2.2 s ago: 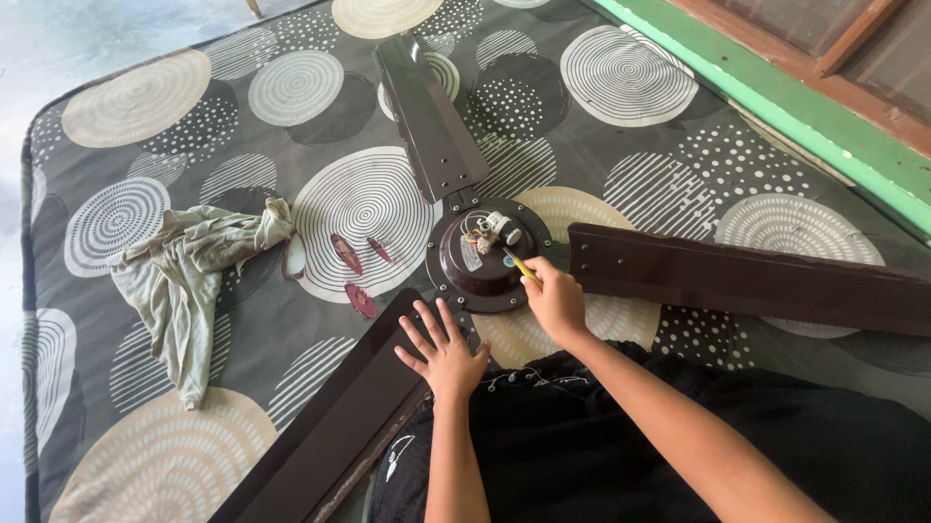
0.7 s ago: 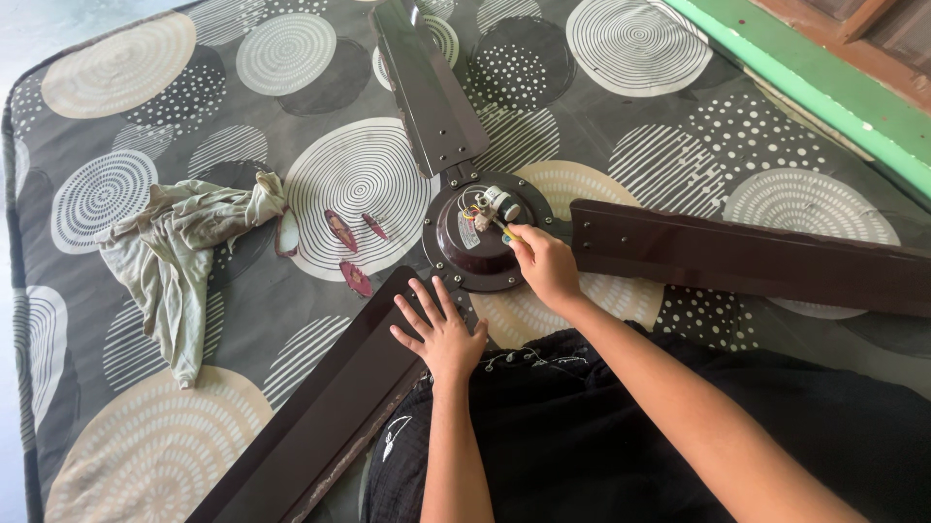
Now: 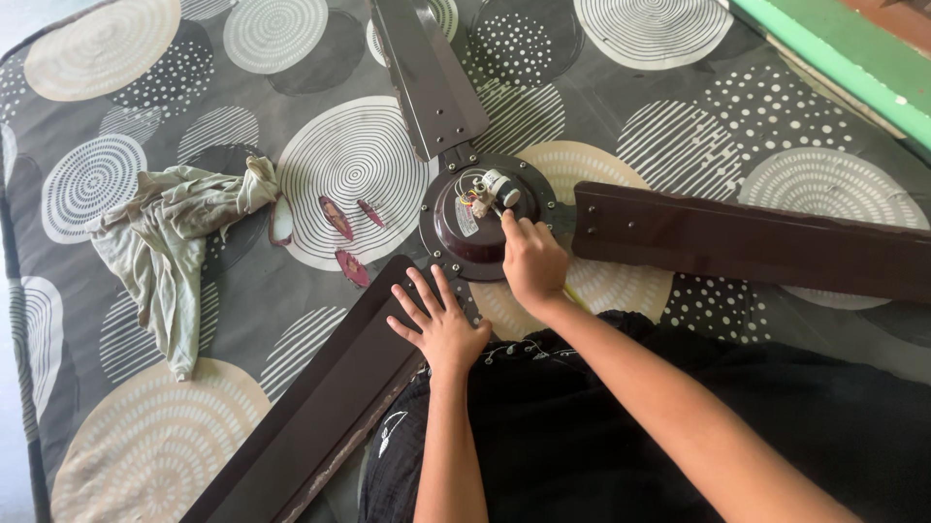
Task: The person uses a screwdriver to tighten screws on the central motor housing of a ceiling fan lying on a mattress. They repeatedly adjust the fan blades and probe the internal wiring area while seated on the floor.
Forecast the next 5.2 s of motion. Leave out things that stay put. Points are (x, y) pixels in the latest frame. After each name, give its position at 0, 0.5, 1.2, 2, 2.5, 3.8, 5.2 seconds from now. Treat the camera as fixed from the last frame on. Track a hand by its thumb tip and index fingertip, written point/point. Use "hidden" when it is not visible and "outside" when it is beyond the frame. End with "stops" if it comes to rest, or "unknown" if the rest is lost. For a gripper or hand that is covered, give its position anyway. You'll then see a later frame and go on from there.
long screwdriver with green handle and yellow shaft: (572, 295) (565, 297) (579, 326) (596, 361) (596, 361) (596, 361) (593, 390)
dark brown three-blade ceiling fan: (486, 218) (486, 218) (486, 218) (486, 218) (486, 218) (486, 218) (492, 246)
left hand: (482, 325)/(431, 267) (480, 325)/(429, 267) (484, 325)/(430, 266) (483, 325)/(432, 267) (484, 326)/(432, 268) (489, 325)/(433, 272) (470, 320)/(426, 307)
right hand: (511, 233)/(507, 211) (508, 228)/(509, 221) (508, 218)/(511, 219) (500, 223)/(512, 215) (499, 218)/(508, 218) (496, 217)/(499, 217) (636, 416)/(633, 387)

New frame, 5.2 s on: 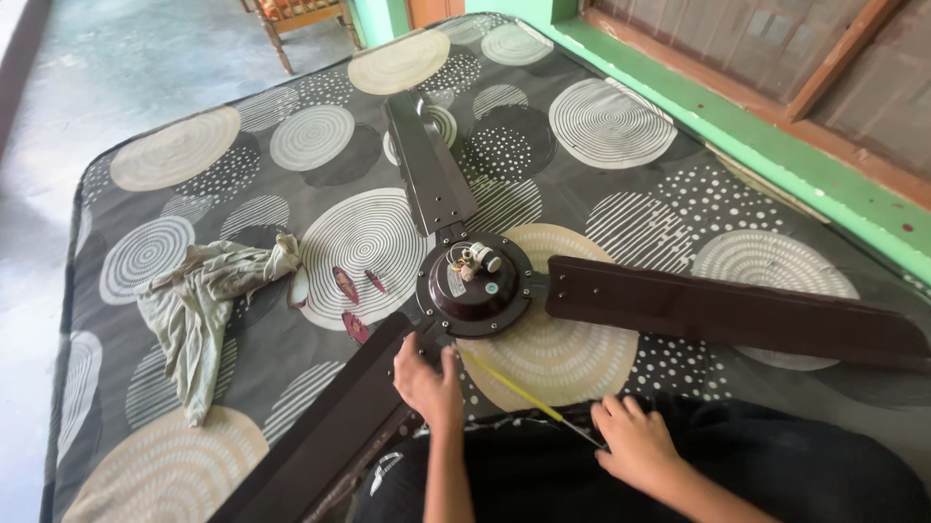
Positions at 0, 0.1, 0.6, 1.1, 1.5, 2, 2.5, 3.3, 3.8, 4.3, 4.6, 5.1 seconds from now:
long screwdriver with green handle and yellow shaft: (554, 415) (561, 419) (580, 418) (630, 479) (657, 452) (627, 415) (620, 412) (619, 414) (636, 410) (634, 366) (617, 349) (557, 380)
dark brown three-blade ceiling fan: (474, 285) (476, 285) (485, 268) (480, 275) stops
left hand: (450, 350)/(412, 336) (429, 367)/(406, 380) (430, 360)/(442, 348) (432, 364)/(443, 356) (429, 367)/(438, 358) (496, 338)/(503, 337) (502, 311)/(494, 272) (501, 305)/(485, 269) (489, 268)/(492, 280) (467, 271)/(475, 275) (512, 316)/(533, 305) (517, 325)/(514, 305)
right hand: (601, 452)/(599, 423) (606, 445)/(604, 419) (629, 449)/(641, 437) (706, 503)/(676, 493) (744, 486)/(707, 462) (690, 430)/(666, 411) (599, 413)/(594, 394) (616, 396)/(624, 385) (710, 431)/(706, 410) (718, 388)/(709, 389) (707, 405)/(697, 411) (615, 452)/(600, 457)

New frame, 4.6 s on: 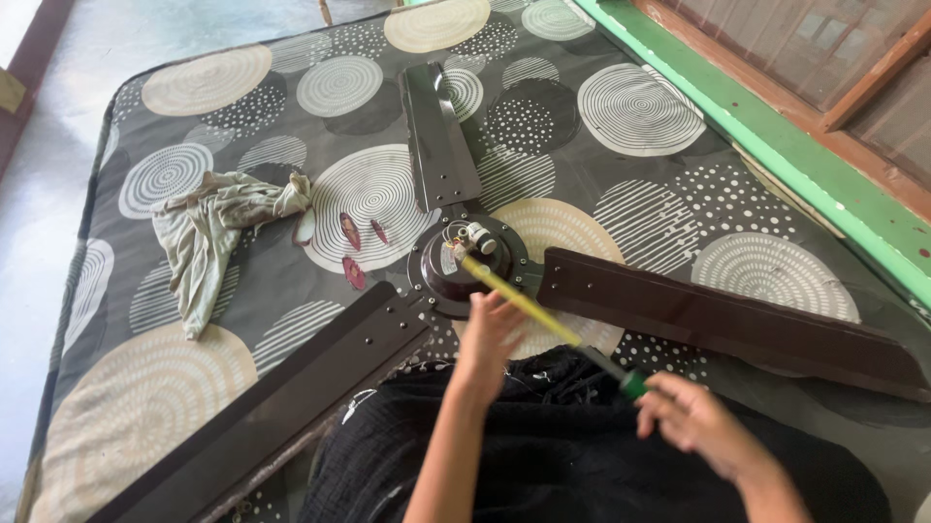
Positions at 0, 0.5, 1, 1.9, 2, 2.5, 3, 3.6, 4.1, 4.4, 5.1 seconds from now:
long screwdriver with green handle and yellow shaft: (575, 341) (515, 365) (520, 363) (516, 366) (517, 366) (520, 361) (526, 356) (527, 363) (525, 361) (524, 356) (524, 352)
left hand: (474, 298)/(500, 291) (483, 309)/(485, 290) (488, 307)/(494, 297) (485, 312)/(490, 297) (486, 311)/(491, 297) (499, 305)/(492, 297) stops
right hand: (650, 403)/(642, 409) (559, 438)/(545, 442) (556, 438)/(551, 434) (546, 440)/(547, 432) (548, 440)/(547, 432) (565, 424)/(560, 427) (564, 424)/(568, 421) (568, 426)/(563, 432) (569, 425)/(563, 429) (566, 424)/(566, 420) (560, 426)/(567, 415)

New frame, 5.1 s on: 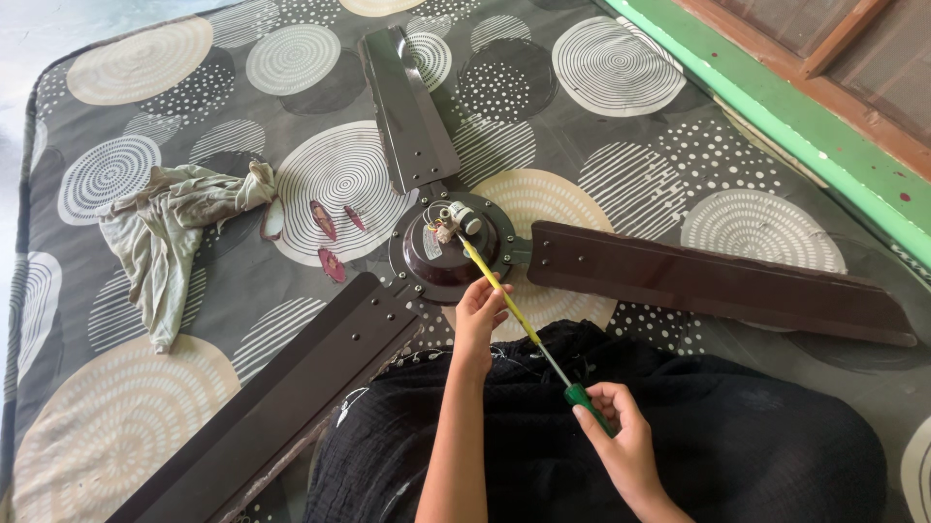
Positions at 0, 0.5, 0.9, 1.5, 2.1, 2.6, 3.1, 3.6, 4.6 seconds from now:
right hand: (576, 409)/(582, 395) (575, 405)/(582, 391) (572, 406)/(576, 390) (573, 406)/(578, 390) (572, 405)/(578, 389) (575, 404)/(581, 387) (572, 400)/(578, 384) (574, 390)/(555, 399) (571, 397)/(565, 403)

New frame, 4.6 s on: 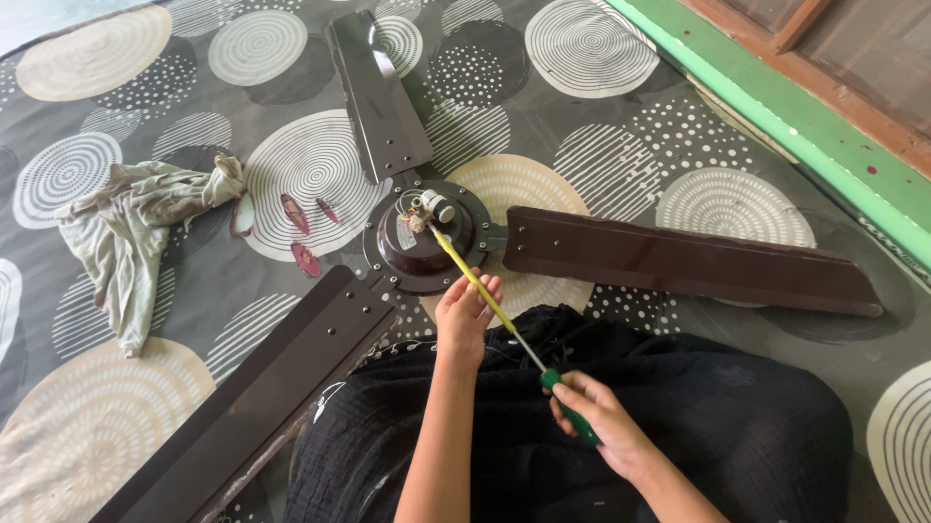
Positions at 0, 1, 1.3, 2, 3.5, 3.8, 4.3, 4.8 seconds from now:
long screwdriver with green handle and yellow shaft: (511, 327) (515, 326) (489, 324) (507, 337) (507, 328) (509, 322) (512, 325) (504, 332)
right hand: (554, 386)/(548, 393) (550, 387)/(556, 382) (569, 374)/(541, 387) (541, 402)/(526, 402) (538, 387)/(520, 373) (568, 377)/(535, 377) (567, 389)/(543, 379) (547, 396)/(531, 387)

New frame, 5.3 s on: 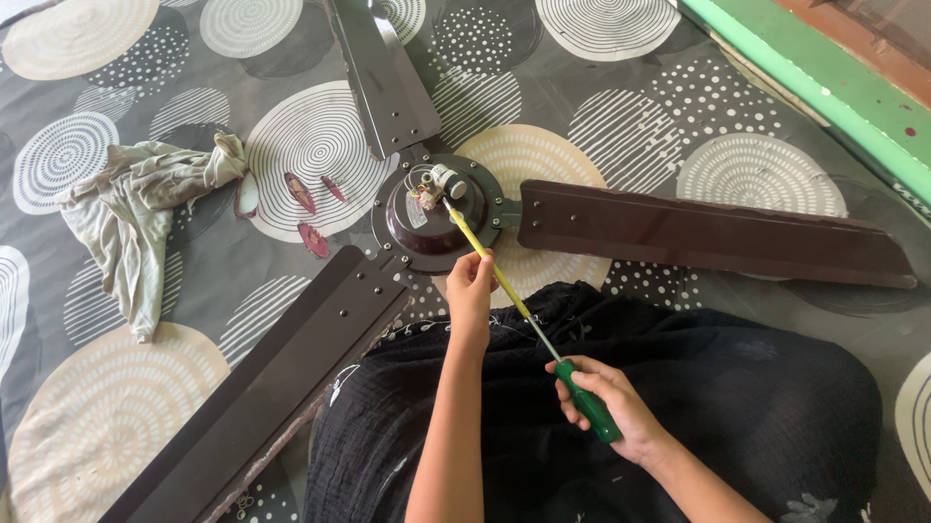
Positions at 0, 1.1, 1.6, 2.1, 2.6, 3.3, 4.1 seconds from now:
long screwdriver with green handle and yellow shaft: (525, 312) (525, 312) (530, 311) (529, 310) (528, 310) (556, 365) (542, 356)
left hand: (488, 255)/(491, 252) (488, 262)/(492, 250) (491, 260)/(489, 255) (493, 257)/(486, 247) (491, 250)/(492, 251) (400, 299)/(448, 324) (416, 294)/(445, 313)
right hand: (574, 372)/(548, 370) (575, 369)/(549, 368) (588, 356)/(553, 374) (568, 369)/(564, 364) (563, 372)/(568, 362) (558, 289)/(551, 280) (450, 199)/(450, 209)

